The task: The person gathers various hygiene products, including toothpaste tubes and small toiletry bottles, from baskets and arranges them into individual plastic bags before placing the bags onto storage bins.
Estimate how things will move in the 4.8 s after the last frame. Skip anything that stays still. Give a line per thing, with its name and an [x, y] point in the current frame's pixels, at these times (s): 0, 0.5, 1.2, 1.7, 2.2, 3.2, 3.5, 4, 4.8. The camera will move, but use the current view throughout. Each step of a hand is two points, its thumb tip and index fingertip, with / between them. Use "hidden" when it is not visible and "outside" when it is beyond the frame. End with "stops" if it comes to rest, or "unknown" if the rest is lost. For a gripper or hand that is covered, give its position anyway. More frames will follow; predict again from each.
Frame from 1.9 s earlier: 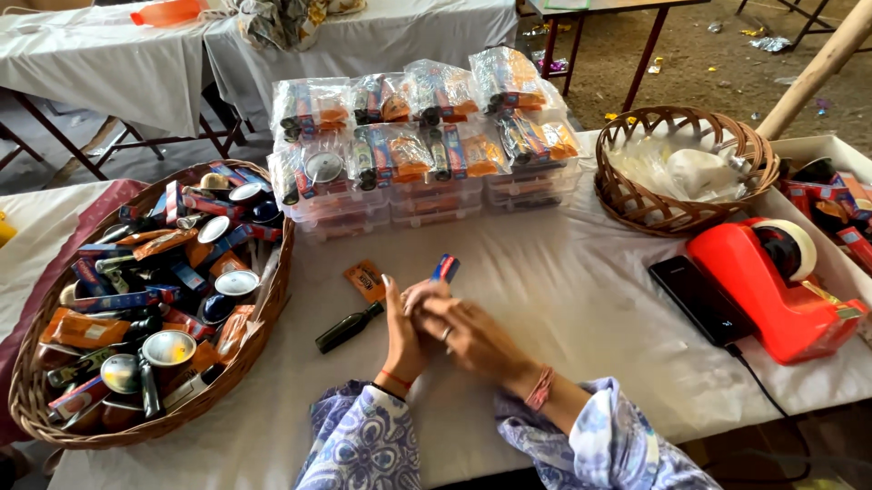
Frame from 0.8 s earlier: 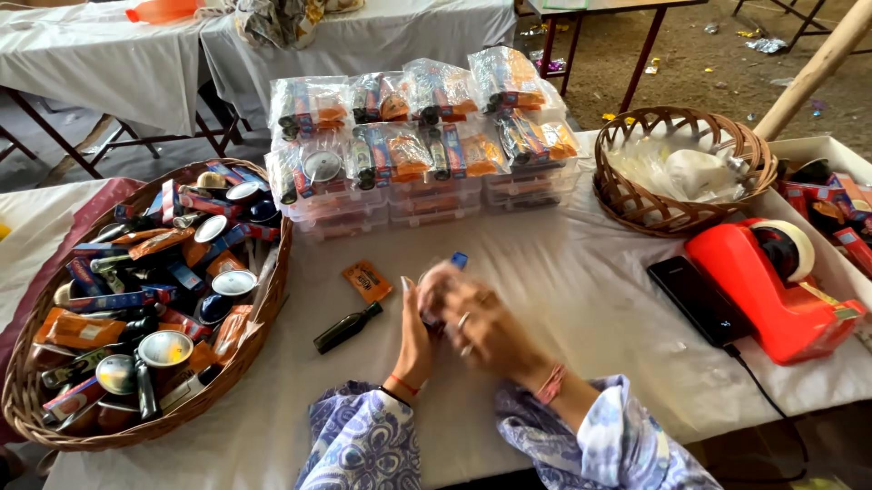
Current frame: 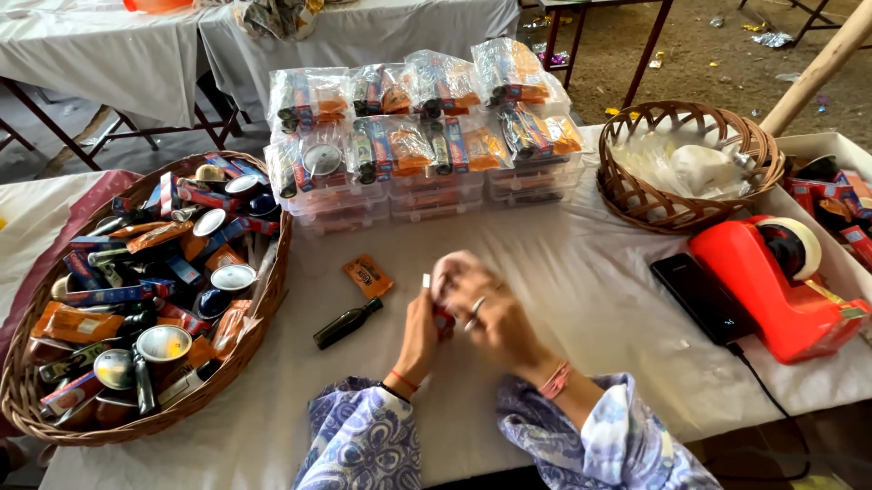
red and blue toothpaste box: [444, 317] [436, 310] [433, 274] [448, 300] [427, 282] [513, 278] [549, 276] stops
small dark green bottle: [346, 324] [346, 324] [346, 324] [346, 324] [346, 324] [332, 333] [342, 334] [427, 293] [437, 302]
pink cloth: [454, 272] [444, 274] [435, 294] [466, 259] [434, 284] [495, 260] [520, 245] [464, 287] [447, 282]
left hand: [433, 286]/[456, 302] [425, 282]/[445, 301] [423, 283]/[445, 290] [435, 285]/[452, 276] [408, 280]/[433, 283] [401, 297]/[374, 270] [381, 303]/[374, 293] [434, 296]/[426, 279] [449, 310]/[424, 260]
right hand: [462, 309]/[445, 296] [465, 312]/[436, 290] [450, 322]/[444, 314] [472, 287]/[467, 260] [449, 321]/[436, 307] [497, 280]/[491, 266] [526, 255]/[518, 248] [482, 290]/[470, 265] [470, 314]/[450, 294]

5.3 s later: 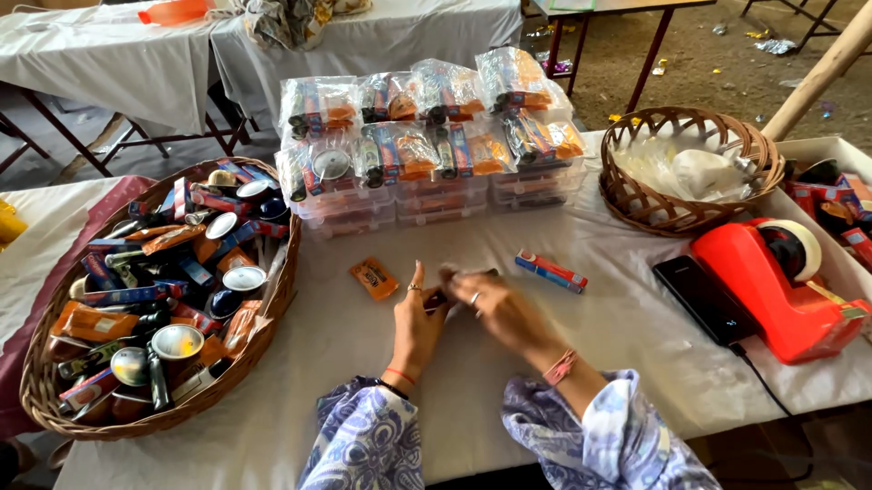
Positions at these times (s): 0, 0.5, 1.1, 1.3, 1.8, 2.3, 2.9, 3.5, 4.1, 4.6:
small dark green bottle: [437, 299] [441, 299] [437, 283] [428, 283] [426, 282] [465, 301] [438, 303] [487, 300] [434, 272] [494, 257]
pink cloth: [458, 282] [463, 269] [464, 278] [463, 300] [454, 302] [484, 274] [447, 275] [502, 286] [440, 295] [501, 274]
left hand: [445, 304]/[417, 261] [446, 303]/[442, 289] [434, 286]/[429, 270] [405, 277]/[400, 264] [431, 288]/[423, 264] [477, 309]/[455, 288] [416, 276]/[450, 311] [472, 307]/[472, 322] [422, 288]/[433, 295] [399, 282]/[374, 256]
right hand: [480, 305]/[451, 283] [474, 295]/[464, 287] [468, 309]/[458, 273] [467, 317]/[453, 279] [473, 313]/[455, 300] [491, 270]/[499, 277] [471, 329]/[439, 294] [506, 260]/[498, 282] [455, 335]/[439, 283] [508, 289]/[486, 278]

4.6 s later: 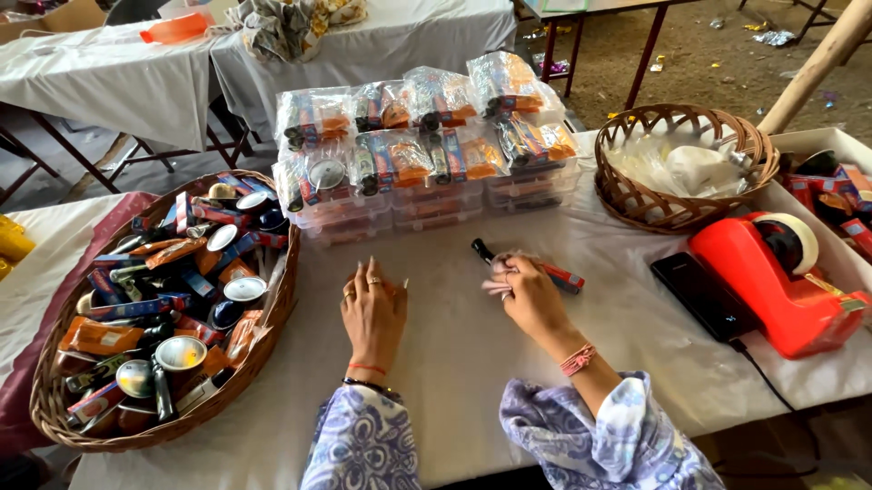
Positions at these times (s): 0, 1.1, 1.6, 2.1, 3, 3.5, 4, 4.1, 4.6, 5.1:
small dark green bottle: [490, 259] [448, 260] stops
orange soap packet: [383, 289] [440, 295] [432, 299] [443, 310] [449, 319] [453, 323] [466, 326] [466, 326] [438, 291] [434, 309]
pink cloth: [501, 276] [511, 259] [497, 270] [482, 267] [444, 295] [450, 277] [468, 283] [471, 281] [478, 271] [445, 276]
left hand: [401, 287]/[376, 262] [424, 287]/[438, 280] [419, 286]/[430, 281] [438, 293]/[450, 281] [386, 282]/[448, 279] [433, 300]/[463, 298] [473, 322]/[449, 292] [474, 318]/[458, 291] [433, 290]/[440, 268] [397, 282]/[464, 275]
right hand: [509, 291]/[487, 280] [543, 248]/[542, 258] [526, 277]/[517, 266] [506, 267]/[497, 264] [451, 315]/[440, 289] [463, 287]/[456, 251] [478, 282]/[482, 288] [486, 276]/[484, 289] [496, 270]/[488, 266] [459, 302]/[437, 268]

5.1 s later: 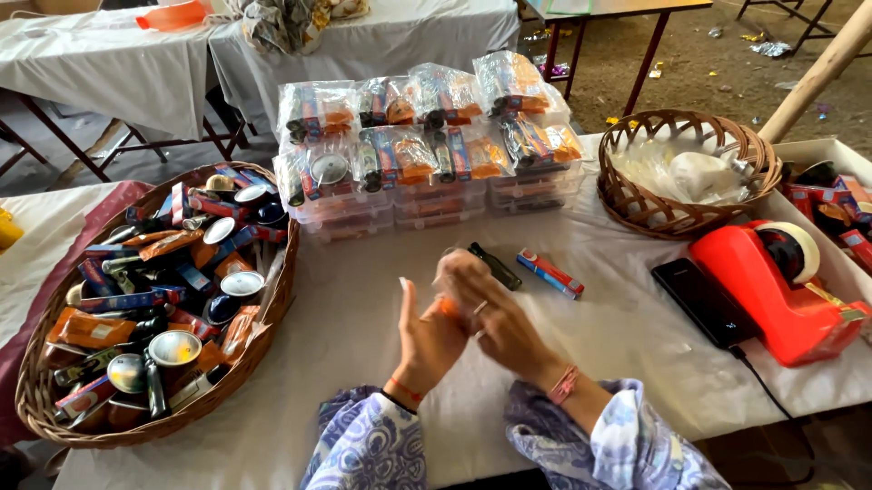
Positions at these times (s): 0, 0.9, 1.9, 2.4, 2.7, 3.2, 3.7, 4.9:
red and blue toothpaste box: [549, 274] [549, 274] [549, 274] [549, 274] [549, 274] [549, 274] [538, 278] [497, 303]
orange soap packet: [446, 308] [437, 278] [439, 310] [444, 279] [466, 323] [469, 313] [426, 293] [448, 286]
pink cloth: [458, 275] [500, 263] [451, 281] [452, 290] [468, 285] [485, 270] [551, 265] [555, 265]
left hand: [407, 279]/[475, 274] [423, 278]/[435, 265] [413, 282]/[462, 271] [391, 287]/[452, 283] [429, 295]/[486, 295] [443, 291]/[485, 294] [438, 287]/[425, 266] [480, 327]/[466, 298]
right hand: [470, 302]/[450, 266] [508, 279]/[490, 265] [448, 316]/[426, 297] [450, 340]/[425, 305] [481, 297]/[475, 264] [501, 288]/[488, 262] [556, 271]/[555, 255] [658, 121]/[653, 125]

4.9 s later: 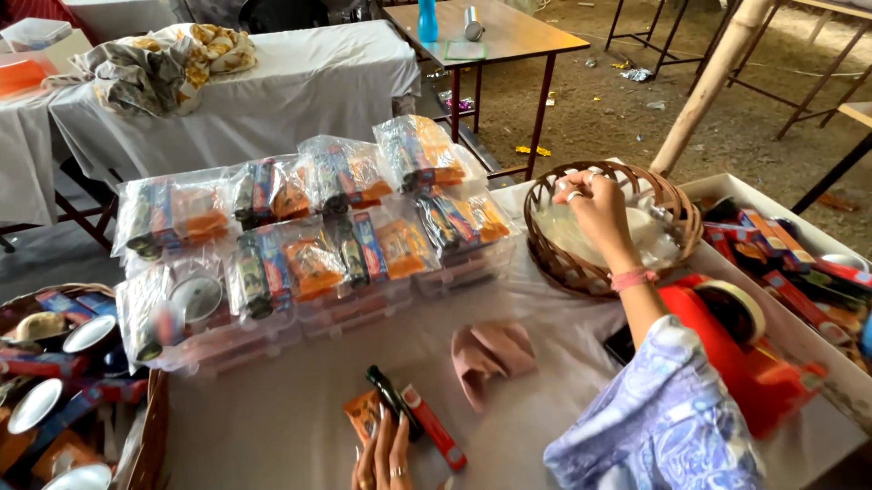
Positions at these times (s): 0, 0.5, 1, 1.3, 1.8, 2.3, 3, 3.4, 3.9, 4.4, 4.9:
clear plastic bag: hidden hidden hidden hidden hidden hidden [575, 218] [583, 217] [584, 197] [562, 135] [382, 398]
right hand: [567, 179]/[562, 182] [571, 187]/[573, 185] [583, 186]/[583, 186] [587, 173]/[593, 179] [570, 209]/[564, 188] [559, 204]/[568, 194] [573, 195]/[579, 198] [590, 179]/[596, 179] [606, 153]/[607, 157] [600, 155]/[602, 154] [401, 367]/[385, 368]

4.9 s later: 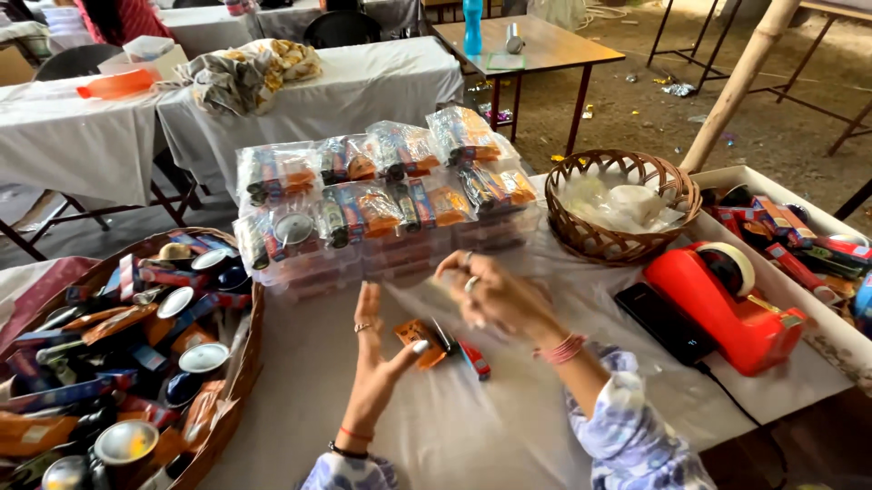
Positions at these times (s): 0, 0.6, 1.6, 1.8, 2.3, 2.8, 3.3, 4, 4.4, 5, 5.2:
red and blue toothpaste box: [473, 358] [473, 358] [473, 358] [473, 358] [473, 358] [473, 358] [494, 300] [518, 297] [513, 280] [458, 307] [475, 310]
small dark green bottle: [444, 338] [444, 338] [463, 280] [454, 292] [439, 340] [418, 396] [419, 400] [429, 406] [426, 401] stops
clear plastic bag: [439, 299] [425, 353] [450, 384] [449, 384] [453, 394] [443, 383] [448, 385] [460, 391] [457, 384] stops
left hand: [422, 342]/[365, 284] [400, 350]/[406, 335] [429, 357]/[435, 357] [429, 356]/[435, 357] [442, 366]/[449, 366] [415, 345]/[425, 338] [426, 368]/[430, 353] [439, 376]/[445, 356] [435, 368]/[442, 350] stops
right hand: [455, 277]/[442, 279] [446, 339]/[450, 325] [484, 275]/[482, 264] [478, 282]/[474, 264] [454, 322]/[450, 299] [470, 285]/[444, 301] [502, 283]/[497, 263] [524, 261]/[512, 263] [504, 294]/[516, 275] [472, 307]/[465, 295] [485, 300]/[483, 282]

